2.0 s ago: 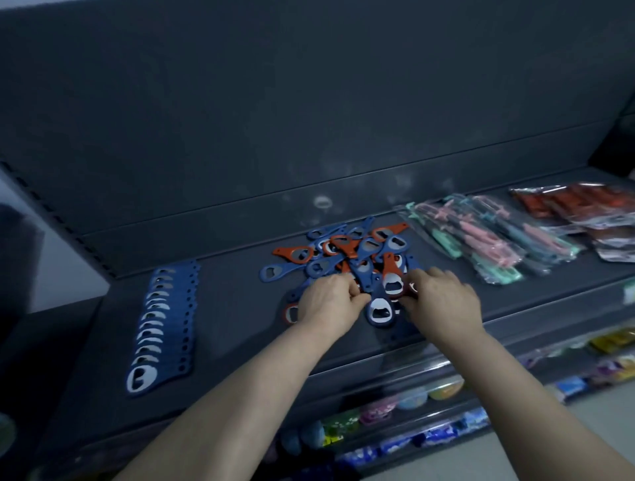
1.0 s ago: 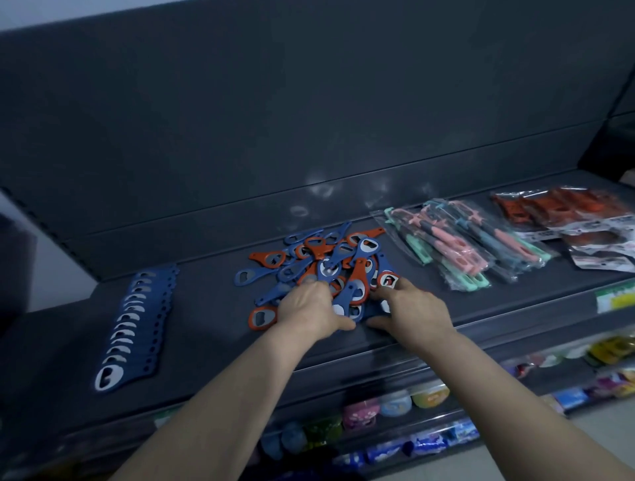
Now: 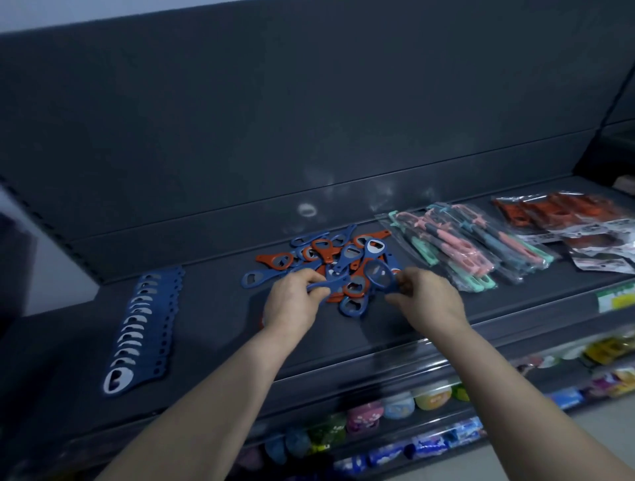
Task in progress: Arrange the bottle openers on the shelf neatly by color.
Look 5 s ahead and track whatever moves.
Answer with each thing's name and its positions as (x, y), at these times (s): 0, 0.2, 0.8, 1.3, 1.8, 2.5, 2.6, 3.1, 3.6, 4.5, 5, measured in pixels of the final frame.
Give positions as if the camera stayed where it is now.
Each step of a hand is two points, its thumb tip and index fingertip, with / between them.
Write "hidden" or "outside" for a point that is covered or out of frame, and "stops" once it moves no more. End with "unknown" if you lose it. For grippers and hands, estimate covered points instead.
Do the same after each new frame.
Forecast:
blue bottle opener: (327, 285) (264, 297) (128, 388) stops
blue bottle opener: (382, 277) (298, 283) (160, 347) (139, 394) (139, 393) (118, 403) stops
blue bottle opener: (259, 278) (259, 278) (259, 278) (259, 278) (259, 278) hidden hidden hidden (273, 268) (234, 255) (234, 255)
blue bottle opener: hidden hidden hidden hidden hidden hidden hidden hidden (296, 292) (299, 288) (277, 291)
orange bottle opener: (276, 261) (276, 261) (276, 261) (276, 261) (276, 261) (276, 261) (276, 261) (311, 255) hidden hidden hidden
left hand: (325, 285)/(325, 281) (253, 299)/(257, 290) (121, 390)/(119, 375) (93, 372)/(86, 356) (114, 370)/(113, 361) (258, 273)/(256, 251) (272, 269)/(267, 250) (289, 261)/(287, 242) (267, 272)/(256, 265) (309, 282)/(298, 273) (270, 276)/(280, 274)
right hand: (387, 298)/(393, 289) (306, 295)/(310, 283) (155, 361)/(158, 343) (126, 395)/(126, 382) (132, 374)/(138, 363) (283, 270)/(277, 247) (282, 268)/(280, 247) (320, 259)/(327, 251) (308, 265)/(318, 253) (324, 259)/(316, 254) (321, 272)/(313, 259)

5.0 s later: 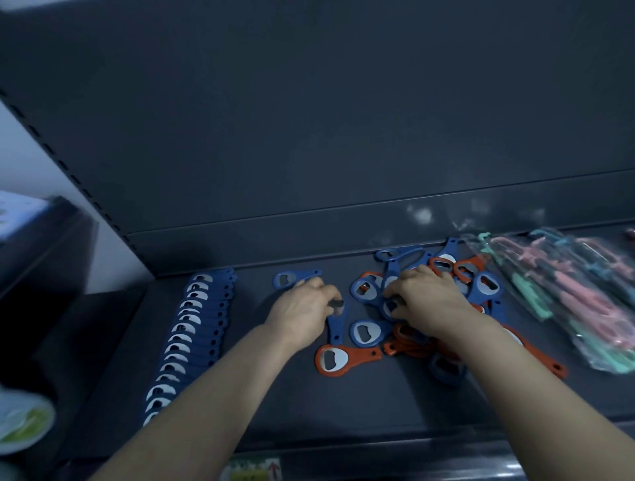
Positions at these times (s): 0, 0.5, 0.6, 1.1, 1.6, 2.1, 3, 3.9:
blue bottle opener: (336, 319) (327, 324) (324, 323) (296, 281) hidden hidden (288, 275) (288, 275)
blue bottle opener: (367, 289) (367, 289) (359, 293) (321, 293) (282, 295) (287, 284) stops
blue bottle opener: hidden hidden hidden hidden hidden hidden (373, 301) (349, 301)
left hand: (330, 301)/(341, 299) (323, 325)/(315, 294) (319, 329)/(308, 297) (297, 286)/(280, 268) (250, 290)/(258, 273) (282, 292)/(278, 269) (363, 294)/(372, 271) (353, 308)/(331, 285)
right hand: (392, 305)/(382, 287) (387, 303)/(377, 289) (380, 306)/(373, 287) (328, 287)/(316, 268) (289, 283)/(285, 277) (305, 290)/(301, 264) (403, 287)/(369, 265) (398, 279)/(387, 268)

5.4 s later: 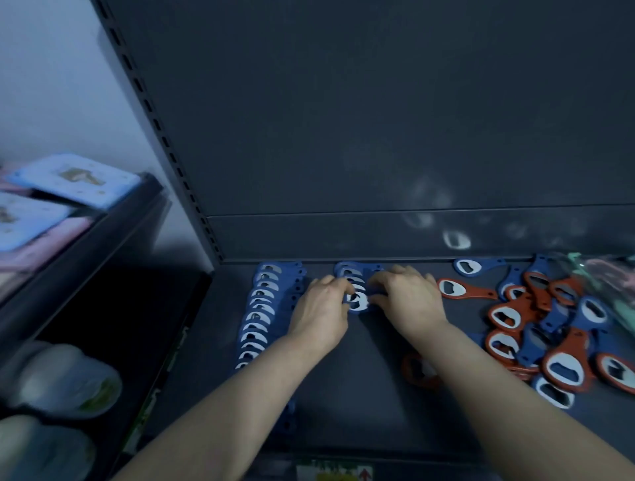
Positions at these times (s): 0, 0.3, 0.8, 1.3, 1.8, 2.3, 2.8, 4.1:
blue bottle opener: (457, 345) (457, 345) (456, 312) (456, 315) (455, 315) (362, 314) (349, 310) (349, 310)
blue bottle opener: hidden hidden (530, 346) (552, 340) (545, 331) (435, 301) (366, 327) (374, 326)
left hand: (346, 297)/(353, 283) (437, 333)/(433, 322) (465, 318)/(439, 295) (477, 319)/(448, 296) (474, 324)/(445, 302) (372, 324)/(367, 302) (327, 305)/(328, 282) (547, 308)/(548, 299)
right hand: (371, 291)/(369, 281) (469, 301)/(459, 292) (551, 337)/(521, 322) (553, 371)/(551, 322) (553, 343)/(544, 298) (451, 302)/(427, 282) (380, 317)/(364, 312) (602, 308)/outside

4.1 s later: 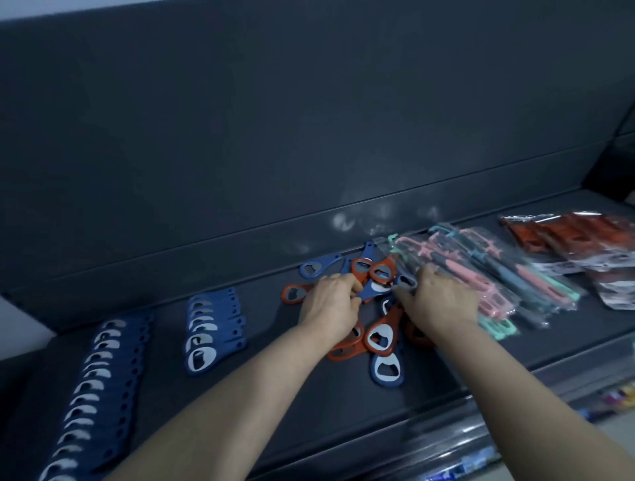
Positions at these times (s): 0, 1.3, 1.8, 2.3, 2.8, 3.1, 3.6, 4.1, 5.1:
blue bottle opener: (371, 291) (358, 266) (212, 354) (210, 360) (212, 356) (212, 356) (212, 356) (212, 356) hidden
blue bottle opener: (406, 283) hidden (243, 327) (228, 354) (199, 376) (210, 372) (209, 374) (209, 374) hidden
blue bottle opener: hidden hidden hidden (378, 321) (378, 321) (378, 321) (380, 309) (382, 298) (247, 350)
left hand: (358, 293)/(360, 284) (358, 265)/(355, 266) (211, 357)/(199, 357) (211, 367)/(185, 345) (178, 372)/(173, 353) (210, 380)/(197, 351) (321, 314)/(322, 304) (353, 298)/(353, 289) (214, 380)/(206, 371)
right hand: (396, 281)/(425, 276) (388, 253)/(390, 252) (252, 320)/(240, 310) (232, 342)/(225, 332) (202, 361)/(193, 343) (216, 374)/(215, 347) (369, 307)/(390, 296) (379, 297)/(399, 282) (261, 342)/(263, 323)

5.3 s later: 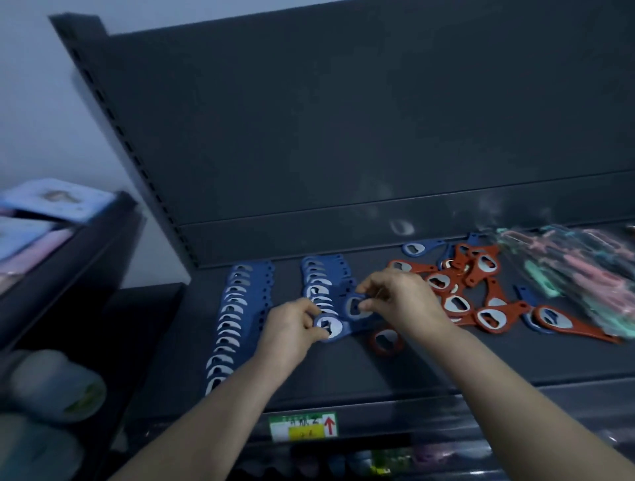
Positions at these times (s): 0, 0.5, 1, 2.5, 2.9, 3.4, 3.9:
blue bottle opener: (359, 306) (326, 334) (338, 334) hidden hidden (332, 338) (332, 338)
blue bottle opener: hidden hidden hidden hidden (485, 235) (468, 251) (456, 248)
left hand: (329, 333)/(321, 318) (300, 304)/(297, 295) (328, 300)/(305, 271) (421, 287)/(414, 257) (440, 260)/(438, 247) (436, 257)/(434, 254) (423, 264)/(423, 260)
right hand: (359, 306)/(359, 291) (329, 326)/(327, 312) (334, 277)/(349, 253) (443, 285)/(434, 266) (468, 264)/(450, 246) (481, 252)/(455, 241) (461, 253)/(456, 241)

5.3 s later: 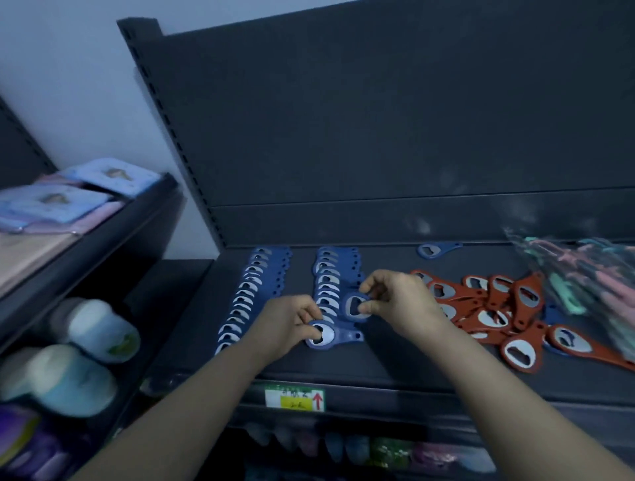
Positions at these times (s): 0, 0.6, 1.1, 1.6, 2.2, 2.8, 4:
blue bottle opener: (330, 335) (322, 326) (328, 323) stops
blue bottle opener: (357, 307) (314, 344) (320, 338) (343, 341) stops
blue bottle opener: (436, 249) (436, 249) (436, 249) (436, 249) (438, 250) (457, 264) (503, 304)
left hand: (320, 338)/(321, 322) (308, 323)/(308, 315) (318, 357)/(313, 317) (355, 295)/(351, 276) (437, 251)/(434, 250) (463, 261)/(463, 257) (513, 302)/(505, 305)
right hand: (360, 312)/(364, 297) (315, 334)/(324, 321) (329, 343)/(333, 311) (377, 324)/(376, 298) (514, 288)/(495, 279) (543, 287)/(524, 282) (569, 328)/(526, 308)

